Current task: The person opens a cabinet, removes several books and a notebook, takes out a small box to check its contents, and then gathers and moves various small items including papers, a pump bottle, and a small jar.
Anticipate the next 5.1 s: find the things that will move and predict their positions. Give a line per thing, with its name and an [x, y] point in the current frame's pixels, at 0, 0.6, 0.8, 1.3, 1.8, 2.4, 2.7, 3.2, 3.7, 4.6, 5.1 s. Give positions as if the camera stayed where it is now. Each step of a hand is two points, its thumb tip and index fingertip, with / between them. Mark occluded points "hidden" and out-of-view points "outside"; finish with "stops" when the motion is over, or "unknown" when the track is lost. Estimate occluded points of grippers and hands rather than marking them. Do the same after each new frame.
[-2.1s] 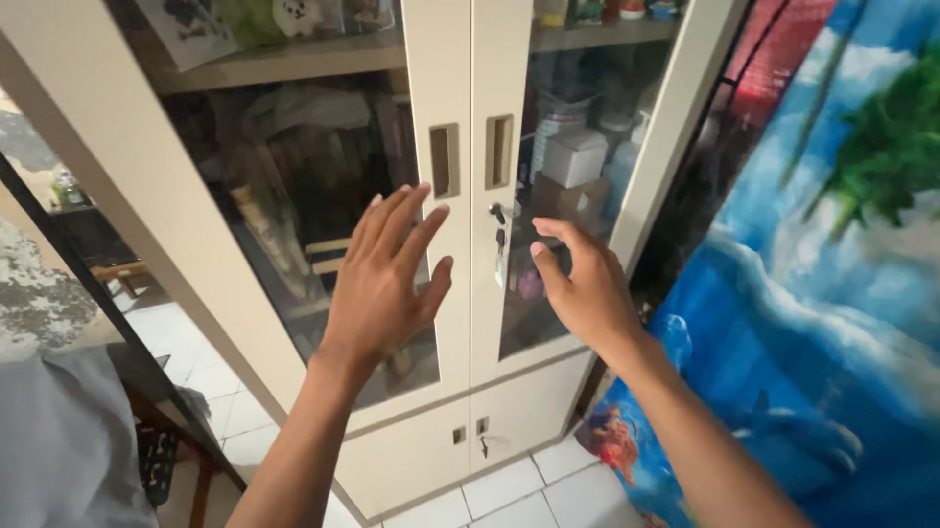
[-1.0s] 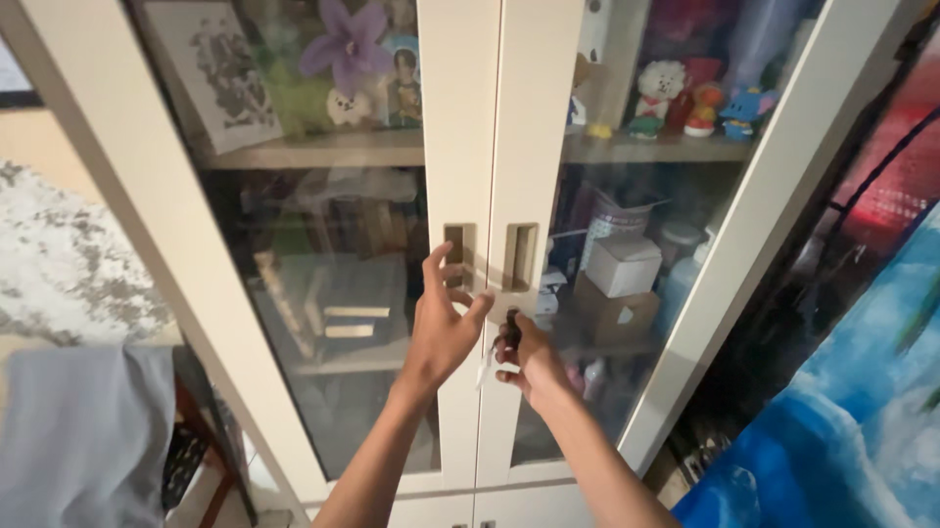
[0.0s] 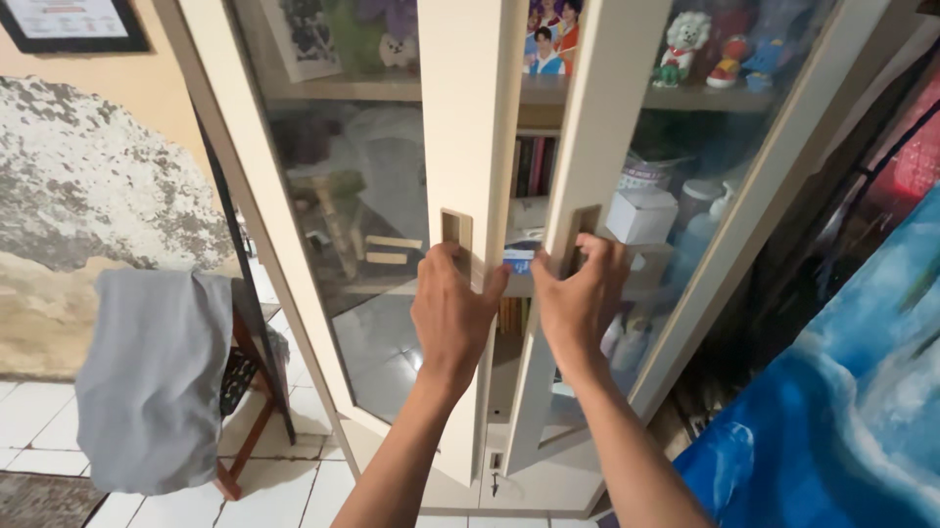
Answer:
cream-framed glass cabinet door without lock: [360, 220] [286, 254] [252, 271] [169, 276] [94, 270] [83, 264] [95, 265] stops
cream-framed glass cabinet door with lock: [668, 220] [803, 300] [830, 308] [910, 345] [925, 301] [891, 284] [898, 289] [764, 254] stops
left hand: [504, 268]/[455, 248] [320, 355]/[296, 356] [271, 375]/[218, 353] [92, 421]/outside outside [13, 367]/outside [20, 365]/outside [75, 357]/outside [261, 366]/[256, 303] [379, 264]/[375, 235] [473, 237]/[473, 216]
right hand: [537, 254]/[580, 240] [775, 355]/[837, 342] [806, 368]/[875, 347] [896, 425]/outside outside outside outside [903, 374]/outside [653, 391]/[665, 330] [624, 266]/[623, 237] [645, 255]/[646, 233]

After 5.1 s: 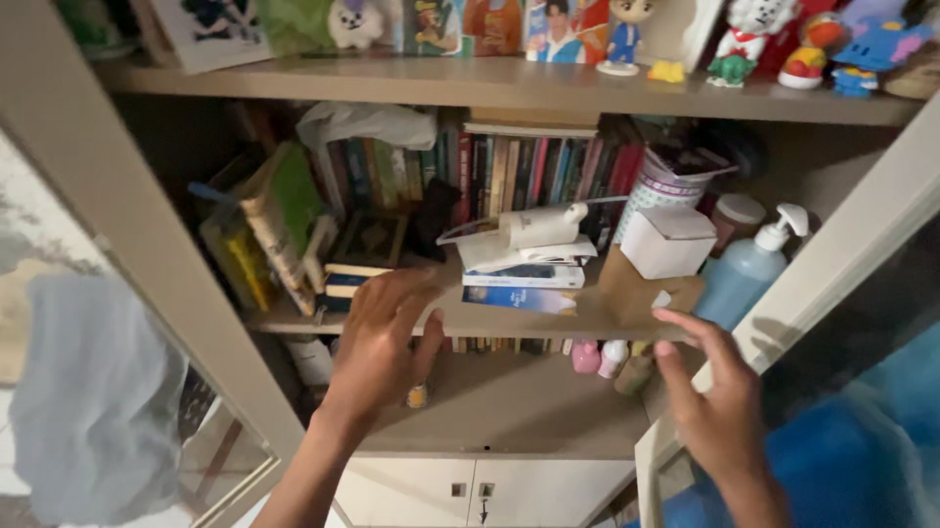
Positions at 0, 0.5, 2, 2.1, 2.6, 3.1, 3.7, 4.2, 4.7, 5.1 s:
stack of books with Paulo Freire cover on top: [532, 120] [532, 120] [547, 154] [546, 151] [559, 151] [584, 153] [590, 163] [450, 366] outside outside
left hand: [437, 315]/[437, 288] [495, 271]/[495, 245] [512, 150]/[505, 162] [506, 147]/[499, 166] [503, 114]/[448, 146] [484, 118]/[477, 138] [476, 174]/[408, 179] [303, 403]/[348, 377] outside outside
right hand: [663, 346]/[665, 313] [675, 326]/[675, 303] [614, 183]/[580, 188] [628, 169]/[587, 172] [624, 127]/[580, 139] [674, 119]/[600, 127] [675, 167]/[599, 164] [567, 296]/[517, 298] outside outside

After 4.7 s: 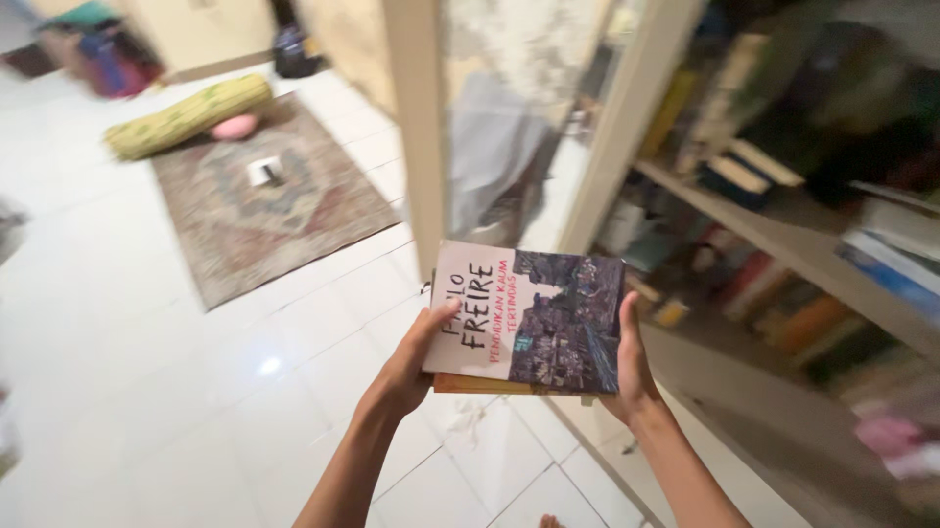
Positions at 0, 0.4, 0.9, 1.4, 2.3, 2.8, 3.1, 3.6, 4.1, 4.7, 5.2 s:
stack of books with Paulo Freire cover on top: [526, 320] [380, 381] [348, 439] [354, 434] hidden hidden hidden hidden hidden hidden hidden
left hand: [453, 307]/[465, 313] [313, 391]/[326, 386] [308, 454]/[312, 450] [330, 446]/[326, 443] [357, 376]/[350, 354] [479, 287]/[491, 254] [736, 228]/[770, 183] [895, 144]/[903, 132] outside outside outside
right hand: [633, 295]/[578, 291] [430, 344]/[412, 356] [376, 409]/[369, 425] [367, 408]/[368, 423] [383, 370]/[384, 346] [593, 302]/[610, 270] [906, 268]/[935, 225] outside outside outside outside

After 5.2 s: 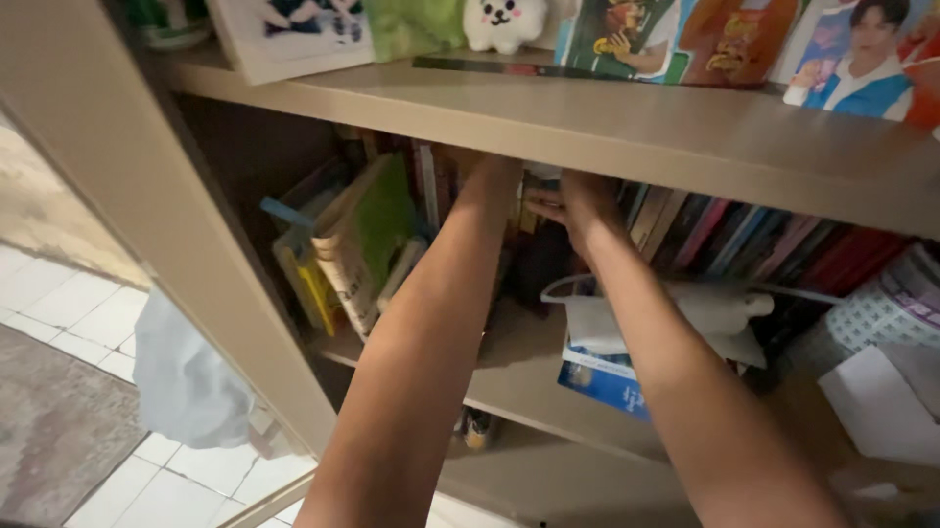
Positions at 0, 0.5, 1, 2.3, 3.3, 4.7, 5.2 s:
black Melangkah book bundled with plastic bag: [540, 173] [532, 181] [581, 280] outside outside stops
left hand: [517, 41]/[522, 57] [468, 118]/[473, 127] [509, 264]/[520, 260] outside outside outside outside
right hand: [566, 144]/[568, 144] [634, 121]/[581, 105] [660, 241]/[630, 241] outside outside outside outside

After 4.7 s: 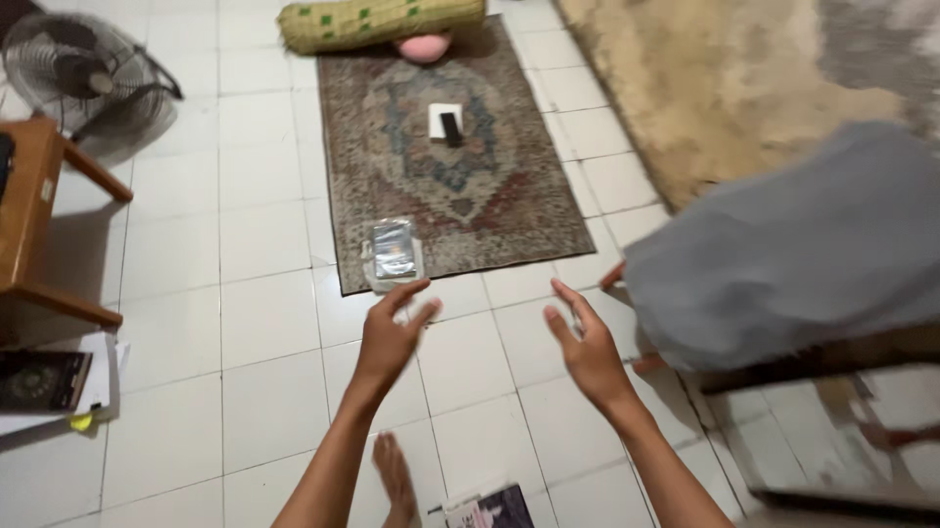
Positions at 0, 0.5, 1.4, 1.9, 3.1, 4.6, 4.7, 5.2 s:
left hand: [439, 301]/[431, 280] [608, 524]/[604, 459] unknown
right hand: [549, 307]/[555, 276] outside unknown

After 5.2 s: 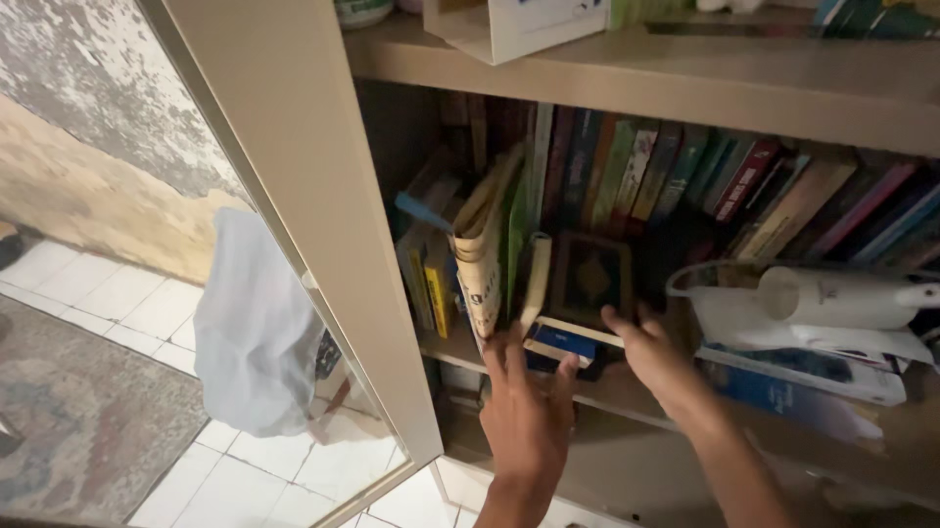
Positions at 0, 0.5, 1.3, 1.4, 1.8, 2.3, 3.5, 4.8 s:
stack of black-and-gold and blue books: [583, 301] [615, 309] [622, 314] [623, 321] [641, 338] [642, 353] [691, 459] outside
small purple spiral notebook: [536, 279] [559, 314] [569, 316] [568, 319] [578, 324] [573, 328] [606, 438] outside
left hand: [569, 363]/[517, 324] [596, 382]/[547, 346] [593, 375]/[567, 336] [589, 371]/[564, 334] [587, 380]/[569, 347] [573, 380]/[556, 349] [628, 456]/[573, 376] outside
right hand: [609, 311]/[612, 325] [653, 319]/[637, 321] [664, 318]/[647, 329] [663, 321]/[652, 336] [696, 342]/[668, 361] [654, 358]/[653, 340] [709, 428]/[674, 408] outside

